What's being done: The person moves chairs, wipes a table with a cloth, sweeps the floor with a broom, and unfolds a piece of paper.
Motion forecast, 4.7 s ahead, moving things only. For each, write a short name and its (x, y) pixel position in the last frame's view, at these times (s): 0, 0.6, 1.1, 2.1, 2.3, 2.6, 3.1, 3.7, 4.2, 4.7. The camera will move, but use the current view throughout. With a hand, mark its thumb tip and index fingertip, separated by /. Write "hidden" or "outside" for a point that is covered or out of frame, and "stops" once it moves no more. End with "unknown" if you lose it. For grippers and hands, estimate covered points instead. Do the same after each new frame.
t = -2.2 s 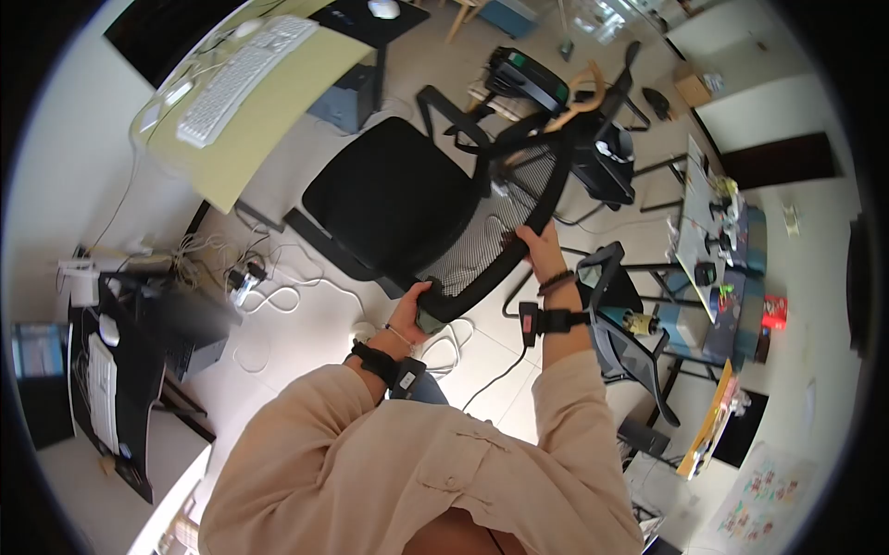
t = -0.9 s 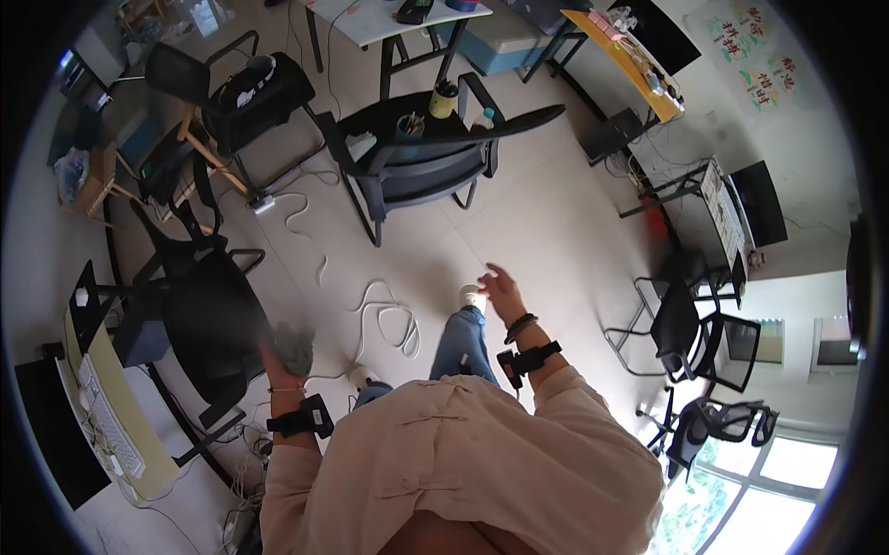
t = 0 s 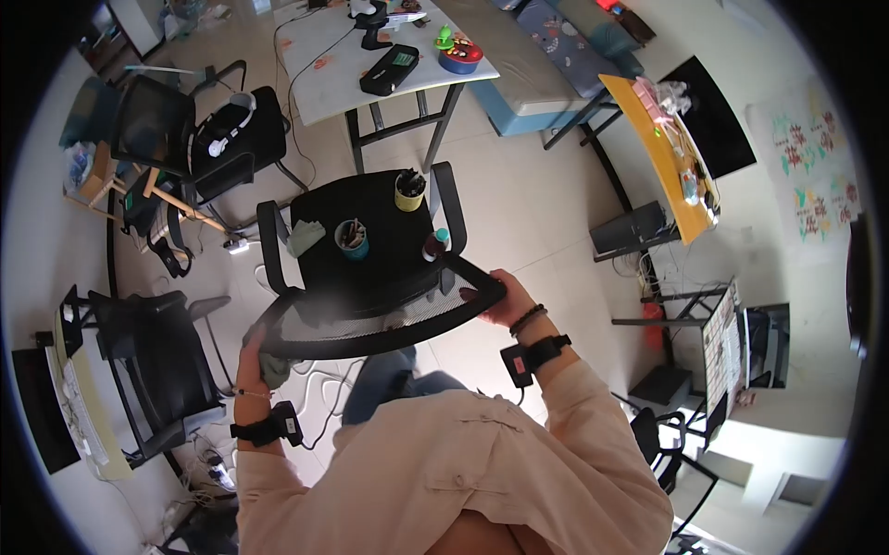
black mesh-back armchair: (364, 266) (413, 250) (461, 240) (439, 216) stops
black mesh-back armchair: outside outside outside outside outside outside outside outside outside (695, 530)
green cleaning cloth: (275, 368) (363, 346) (476, 327) (437, 496) (448, 535) (507, 499) (551, 469) (575, 495) (600, 468) (618, 474)
left hand: (254, 330)/(269, 326) (344, 314)/(352, 309) (458, 298)/(452, 290) (418, 492)/(406, 492) (425, 547)/(426, 539) (496, 515)/(497, 509) (546, 485)/(546, 479) (580, 502)/(578, 502) (618, 463)/(608, 468) (634, 462)/(624, 469)
right hand: (493, 267)/(477, 277) (538, 240)/(531, 246) (589, 214)/(585, 219) (471, 372)/(469, 367) (414, 415)/(412, 408) (402, 459)/(396, 452) (418, 508)/(411, 505) outside outside (653, 547)/outside

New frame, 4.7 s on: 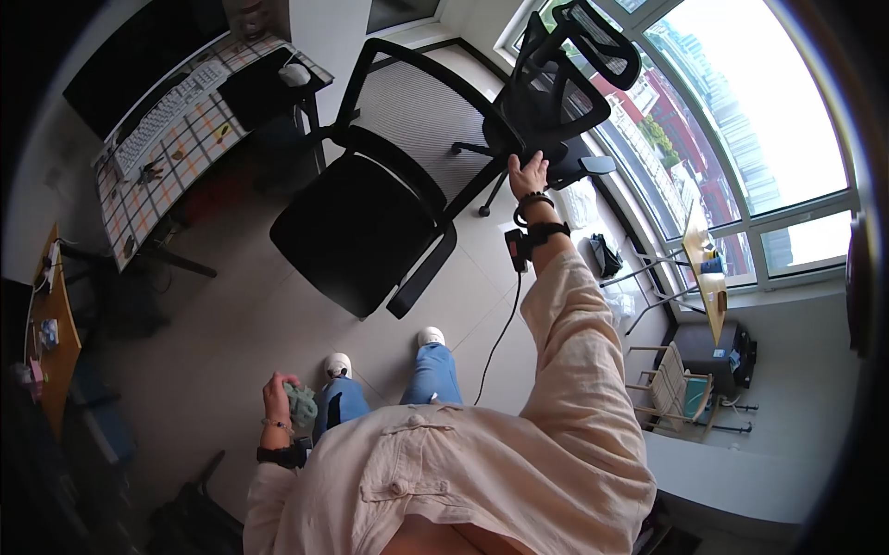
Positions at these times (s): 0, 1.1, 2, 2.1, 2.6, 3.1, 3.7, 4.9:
black mesh-back armchair: (382, 201) (504, 243) (384, 220) (375, 230) (339, 305) (323, 368) (315, 300) (489, 113)
green cleaning cloth: (300, 405) (443, 375) (386, 339) (359, 347) (379, 403) (409, 383) (285, 386) (539, 125)
left hand: (276, 372)/(294, 382) (422, 342)/(435, 345) (368, 322)/(379, 326) (337, 331)/(343, 336) (339, 380)/(361, 375) (372, 361)/(387, 358) (247, 371)/(254, 367) (538, 101)/(537, 109)
right hand: (511, 155)/(544, 153) (478, 174)/(478, 179) (512, 201)/(512, 207) (503, 237)/(504, 245) (478, 230)/(474, 249) (450, 227)/(447, 238) (378, 267)/(386, 273) (592, 130)/(573, 136)

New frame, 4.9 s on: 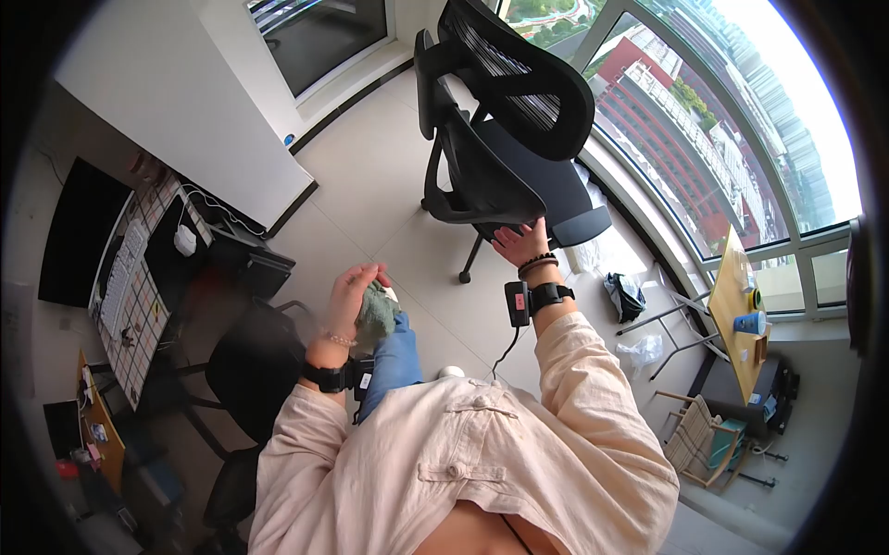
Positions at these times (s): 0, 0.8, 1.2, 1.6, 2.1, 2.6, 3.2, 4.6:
black swivel chair with headrest: (507, 153) (488, 101) (476, 71) (431, 48) (400, 17) (385, 19) (400, 30) (398, 50)
green cleaning cloth: (375, 314) (399, 63) (389, 24) outside outside outside (327, 13) (348, 65)
left hand: (372, 266)/(383, 270) (424, 42)/(422, 33) (414, 14)/(418, 4) outside outside outside outside/(331, 2) (362, 51)/(360, 59)
right hand: (540, 212)/(517, 222) (474, 178)/(460, 179) (456, 136)/(447, 138) (395, 66)/(388, 63) (362, 31)/(363, 38) (362, 27)/(359, 37) (420, 79)/(434, 74) (486, 161)/(492, 172)

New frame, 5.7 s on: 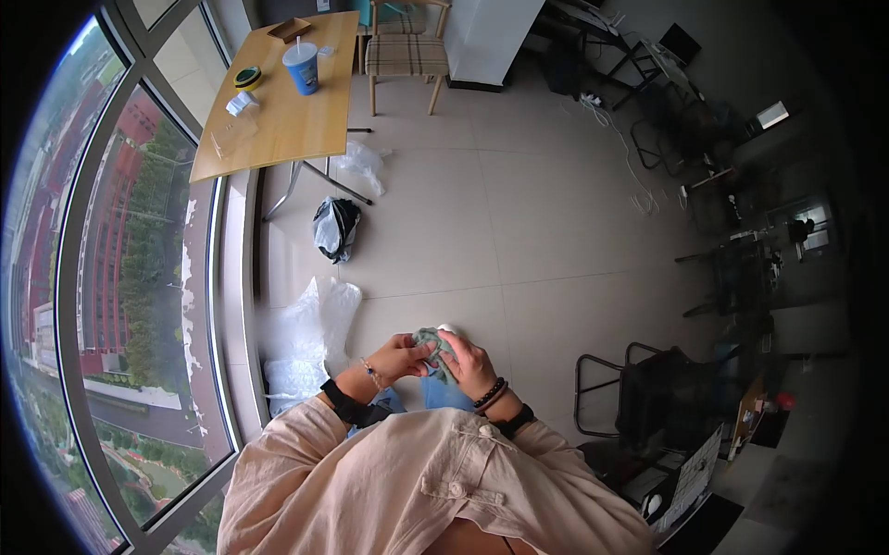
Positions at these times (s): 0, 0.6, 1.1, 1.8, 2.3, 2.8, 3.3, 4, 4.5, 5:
green cleaning cloth: (435, 352) (602, 271) (519, 155) (348, 31) (337, 34) (367, 32) (397, 31) (318, 52) stops
blue cup with lid and straw: (301, 68) (301, 68) (301, 68) (297, 69) (280, 29) (264, 27) stops
brown cardboard tray: (289, 29) (289, 29) (289, 29) (289, 29) (306, 23) hidden hidden hidden hidden hidden
small clear plastic case: (326, 51) (326, 51) (326, 51) (326, 51) (326, 51) (326, 51) (326, 49) (243, 76) (244, 78) (251, 62)
left hand: (432, 345)/(434, 352) (605, 249)/(587, 263) (320, 62)/(277, 68) (315, 53)/(285, 51) (297, 12)/(269, 14) (273, 13)/(249, 17) (331, 37)/(315, 39) (247, 70)/(235, 74) (247, 69)/(234, 78) (252, 57)/(238, 69)
right hand: (443, 354)/(444, 331) (619, 256)/(600, 252) (512, 118)/(505, 123) (327, 18)/(334, 25) (326, 21)/(330, 25) (493, 61)/(501, 64) (382, 16)/(383, 22) (309, 41)/(308, 41) stops

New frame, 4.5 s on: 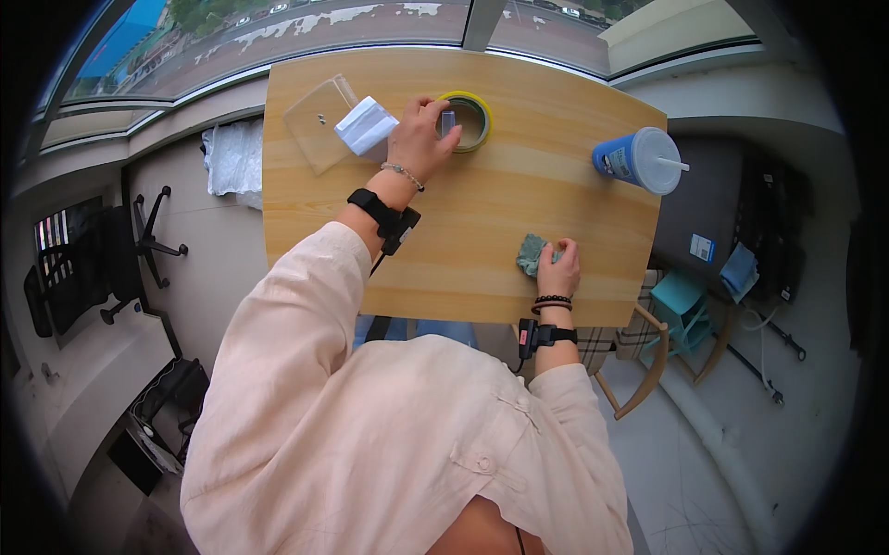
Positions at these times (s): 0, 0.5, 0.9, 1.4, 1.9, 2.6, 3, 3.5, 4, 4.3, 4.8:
brown cardboard tray: hidden hidden hidden hidden hidden hidden (403, 389) (403, 389) (403, 389) (393, 387) (336, 445)
clear plastic lid: (324, 123) (324, 123) (323, 119) (319, 119) (266, 171) (292, 340) (354, 377) (332, 405) (343, 352) (346, 365) (339, 432)
small clear plastic case: (447, 123) (537, 124) (545, 127) (545, 127) hidden hidden hidden hidden hidden hidden hidden
yellow tape roll: (463, 122) (543, 122) stops
left hand: (458, 131)/(444, 102) (540, 129)/(518, 98) (304, 113)/(294, 103) (313, 118)/(312, 118) (235, 193)/(241, 185) (274, 371)/(274, 364) (350, 399)/(352, 391) (361, 418)/(364, 416) (415, 384)/(422, 383) (404, 385)/(406, 382) (357, 448)/(358, 447)
right hand: (551, 245)/(564, 242) (551, 245)/(564, 243) (550, 244)/(563, 242) (551, 241)/(563, 244) (547, 245)/(570, 237) (344, 417)/(325, 402) (373, 400)/(362, 402) (340, 426)/(338, 419) (337, 368)/(336, 355) (340, 378)/(339, 366) (330, 439)/(334, 432)

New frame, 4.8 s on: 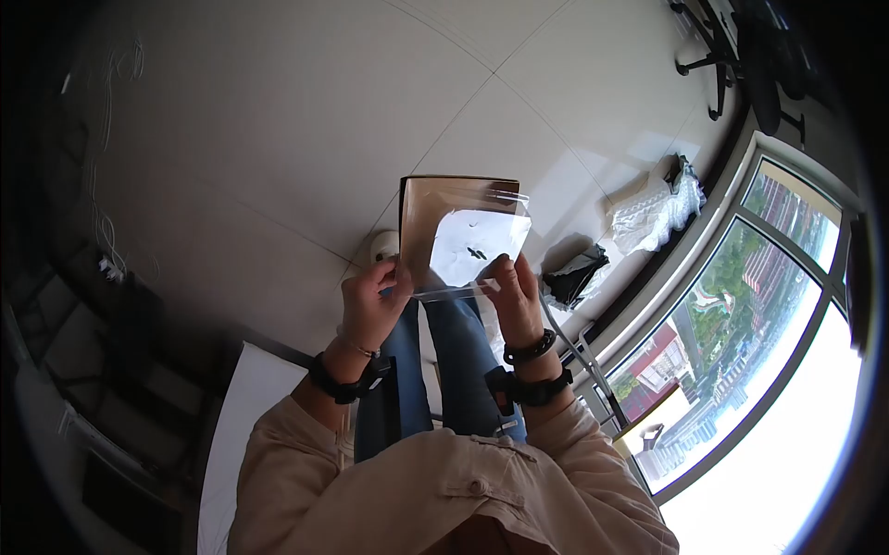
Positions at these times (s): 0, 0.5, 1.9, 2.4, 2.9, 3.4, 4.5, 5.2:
green cleaning cloth: hidden hidden hidden (564, 484) (632, 469) (651, 483) (647, 445) (599, 470)
brown cardboard tray: (456, 229) (598, 479) (625, 462) stops
clear plastic lid: (472, 247) (606, 484) (627, 463) stops
left hand: (406, 277)/(400, 270) (503, 516)/(541, 468) (664, 469)/(678, 445) (665, 446)/(674, 423) (643, 446)/(647, 428) (655, 475)/(655, 468) (677, 356)/(664, 339) (678, 404)/(692, 393)
right hand: (508, 262)/(492, 250) (628, 468)/(627, 419) (628, 463)/(620, 448) (553, 482)/(553, 484) (621, 466)/(618, 464) (636, 477)/(633, 473) (640, 436)/(639, 438) (583, 470)/(591, 465)

